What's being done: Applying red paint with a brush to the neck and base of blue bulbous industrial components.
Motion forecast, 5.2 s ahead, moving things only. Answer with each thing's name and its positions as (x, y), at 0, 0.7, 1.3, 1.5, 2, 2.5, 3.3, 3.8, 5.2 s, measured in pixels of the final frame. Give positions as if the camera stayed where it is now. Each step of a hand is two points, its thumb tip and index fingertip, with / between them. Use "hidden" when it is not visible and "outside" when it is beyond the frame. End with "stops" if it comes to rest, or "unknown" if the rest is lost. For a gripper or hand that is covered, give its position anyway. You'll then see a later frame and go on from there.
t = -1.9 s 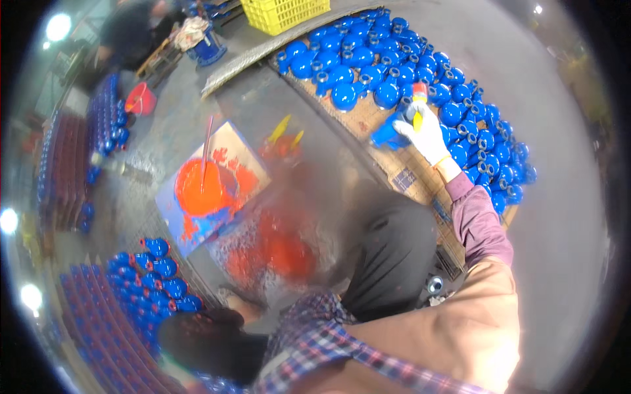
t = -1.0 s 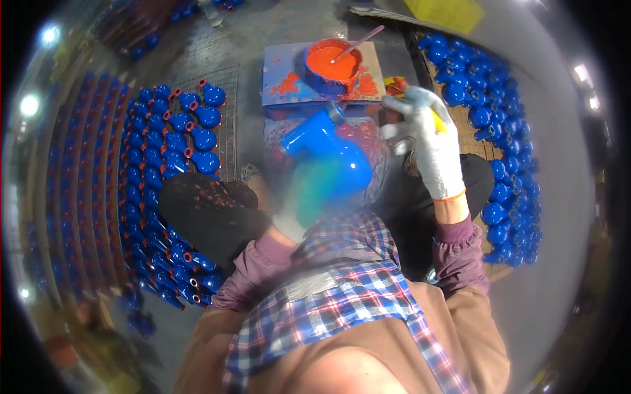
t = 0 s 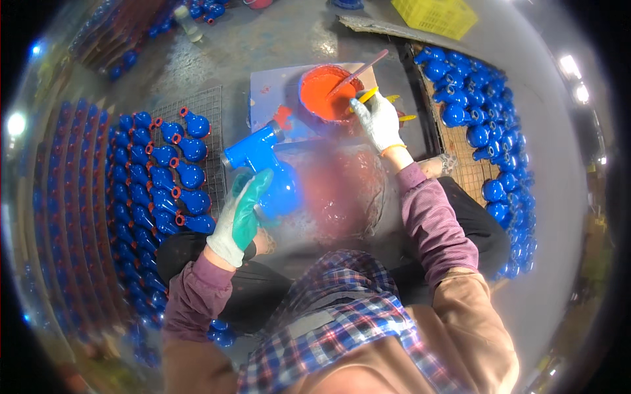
yellow-handled paintbrush: (362, 99) (395, 153) (407, 173) (435, 194) (425, 215) (397, 204) (419, 190) (421, 184) (416, 227)
blue bulbous valve body: (266, 175) (326, 193) (337, 194) (331, 196) (324, 211) (339, 218) (327, 228) (336, 229) (308, 230)
left hand: (260, 180)/(260, 170) (309, 214)/(337, 209) (322, 216)/(346, 207) (314, 204)/(336, 194) (319, 223)/(303, 198) (336, 215)/(339, 207) (311, 240)/(309, 216) (329, 232)/(323, 218) (278, 222)/(292, 209)
right hand: (353, 102)/(360, 99) (403, 140)/(392, 144) (404, 177)/(400, 161) (419, 201)/(417, 186) (416, 221)/(425, 207) (392, 221)/(399, 206) (420, 191)/(422, 179) (412, 185)/(417, 172) (405, 231)/(416, 222)

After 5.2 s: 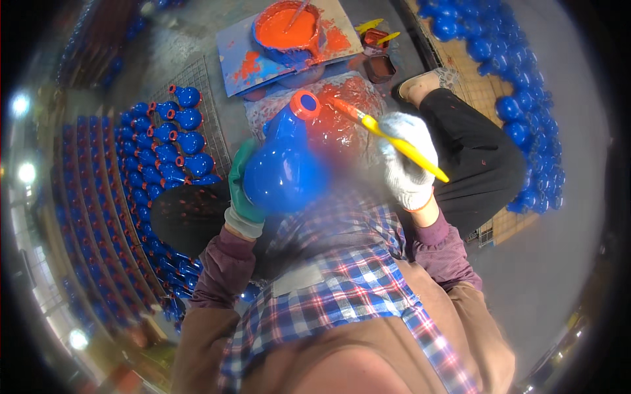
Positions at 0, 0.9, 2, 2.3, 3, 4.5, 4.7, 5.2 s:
yellow-handled paintbrush: (385, 135) (414, 83) (324, 24) (348, 30) (328, 34) (375, 105) (376, 119) (380, 133)
blue bulbous valve body: (284, 163) (261, 131) (207, 105) (201, 90) (296, 150) (271, 124) (277, 117) (283, 120)
left hand: (252, 159)/(264, 144) (235, 131)/(268, 98) (160, 110)/(216, 82) (185, 108)/(206, 82) (283, 185)/(306, 180) (303, 156)/(289, 123) (266, 116)/(296, 112) (245, 107)/(297, 110)
right hand: (374, 142)/(381, 127) (423, 87)/(425, 76) (314, 28)/(327, 24) (343, 26)/(348, 26) (323, 22)/(328, 36) (362, 112)/(363, 93) (363, 129)/(362, 108) (382, 150)/(373, 129)

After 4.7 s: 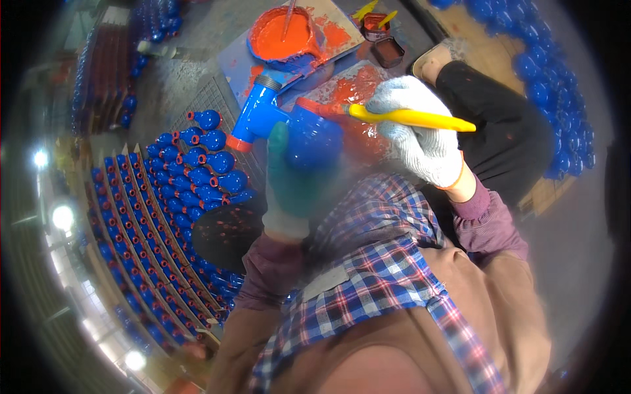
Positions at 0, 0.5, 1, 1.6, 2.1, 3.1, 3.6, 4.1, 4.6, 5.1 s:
yellow-handled paintbrush: (389, 116) (397, 127) (344, 48) (382, 65) (384, 111) (397, 99) (397, 73) (400, 101) (380, 98) (374, 139)
blue bulbous valve body: (291, 130) (297, 129) (303, 142) (318, 145) (329, 149) (298, 174) (315, 152) (315, 154) (322, 156) (320, 157)
left hand: (279, 132)/(309, 120) (258, 124)/(312, 114) (312, 154)/(278, 121) (323, 159)/(290, 128) (345, 173)/(328, 140) (275, 168)/(321, 163) (300, 172)/(307, 157) (311, 165)/(313, 139) (332, 162)/(322, 136) (291, 134)/(326, 127)
right hand: (378, 129)/(371, 109) (404, 145)/(389, 126) (332, 34)/(341, 37) (369, 78)/(370, 64) (369, 117)/(371, 100) (403, 119)/(404, 101) (392, 74)/(392, 61) (386, 107)/(390, 91) (362, 110)/(365, 93) (368, 150)/(361, 134)

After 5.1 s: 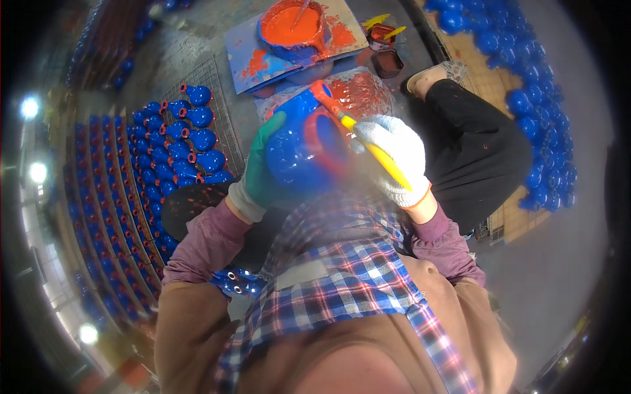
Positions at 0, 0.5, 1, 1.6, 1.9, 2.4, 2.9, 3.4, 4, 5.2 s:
yellow-handled paintbrush: (363, 136) (396, 100) (364, 62) (369, 34) (359, 19) (410, 11) (366, 43) (459, 9) (523, 67) (475, 4)
blue bulbous valve body: (306, 143) (244, 121) (160, 111) (200, 114) (209, 83) (200, 81) (199, 72) stops
blue bulbous valve body: hidden hidden hidden hidden hidden hidden hidden hidden (512, 65) (395, 76)
left hand: (280, 117)/(316, 119) (245, 119)/(278, 110) (131, 118)/(174, 89) (196, 107)/(213, 105) (211, 71)/(217, 77) (207, 69)/(197, 82) (229, 97)/(218, 95) unknown
right hand: (355, 147)/(352, 128) (389, 102)/(394, 88) (371, 70)/(338, 45) (378, 61)/(351, 48) (358, 51)/(355, 35) (406, 47)/(424, 49) (287, 112)/(276, 105) (459, 46)/(439, 9) (514, 75)/(514, 68) (445, 35)/(474, 31)

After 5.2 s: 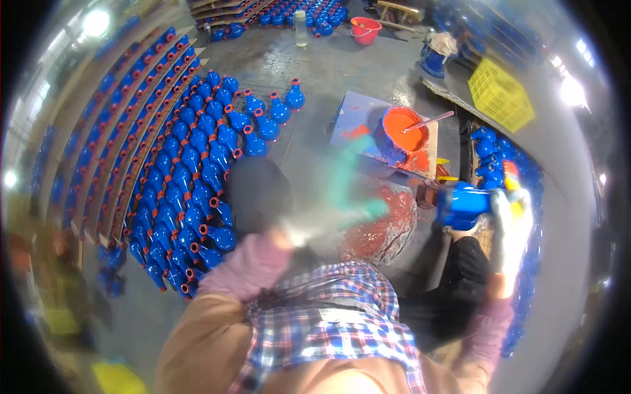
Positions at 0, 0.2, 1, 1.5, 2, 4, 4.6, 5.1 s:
yellow-handled paintbrush: (514, 192) (463, 211) (454, 239) (428, 203) (451, 224) (428, 235) (458, 241) (445, 243)
blue bulbous valve body: (465, 205) (411, 225) (367, 210) (389, 217) (387, 212) (372, 230) (356, 241) (360, 243)
left hand: (373, 203)/(362, 148) (408, 243)/(404, 199) (354, 224)/(360, 185) (360, 234)/(387, 242) (361, 211)/(388, 225) (363, 225)/(373, 226) (339, 209)/(367, 226) (346, 222)/(360, 223)
right hand: (496, 199)/(507, 202) (439, 215)/(453, 220) (465, 246)/(457, 237) (433, 194)/(426, 200) (446, 224)/(448, 213) (420, 246)/(433, 236) (455, 248)/(465, 239) (430, 241)/(444, 232)

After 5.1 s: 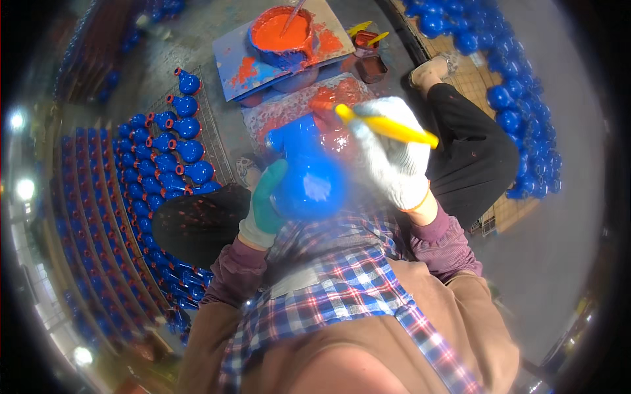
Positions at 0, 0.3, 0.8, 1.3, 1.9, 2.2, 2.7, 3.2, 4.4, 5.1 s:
yellow-handled paintbrush: (373, 122) (391, 134) (402, 116) (356, 77) (359, 141) (378, 139) (387, 101) (369, 61) (331, 30) (300, 60)
blue bulbous valve body: (306, 172) (297, 174) (305, 166) (318, 156) (315, 156) (297, 158) (224, 155) (255, 132) (208, 94) (286, 159)
left hand: (274, 166)/(294, 153) (253, 166)/(277, 155) (270, 166)/(286, 156) (312, 156)/(304, 153) (279, 146)/(300, 136) (249, 153)/(282, 142) (171, 179)/(214, 143) (207, 141)/(247, 119) (203, 108)/(210, 86) (284, 196)/(301, 175)
right hand: (353, 131)/(359, 111) (378, 141)/(384, 125) (396, 117)/(402, 102) (344, 83)/(354, 75) (357, 154)/(356, 143) (378, 141)/(376, 129) (406, 100)/(395, 95) (378, 58)/(372, 54) (323, 31)/(332, 29) (294, 48)/(302, 62)

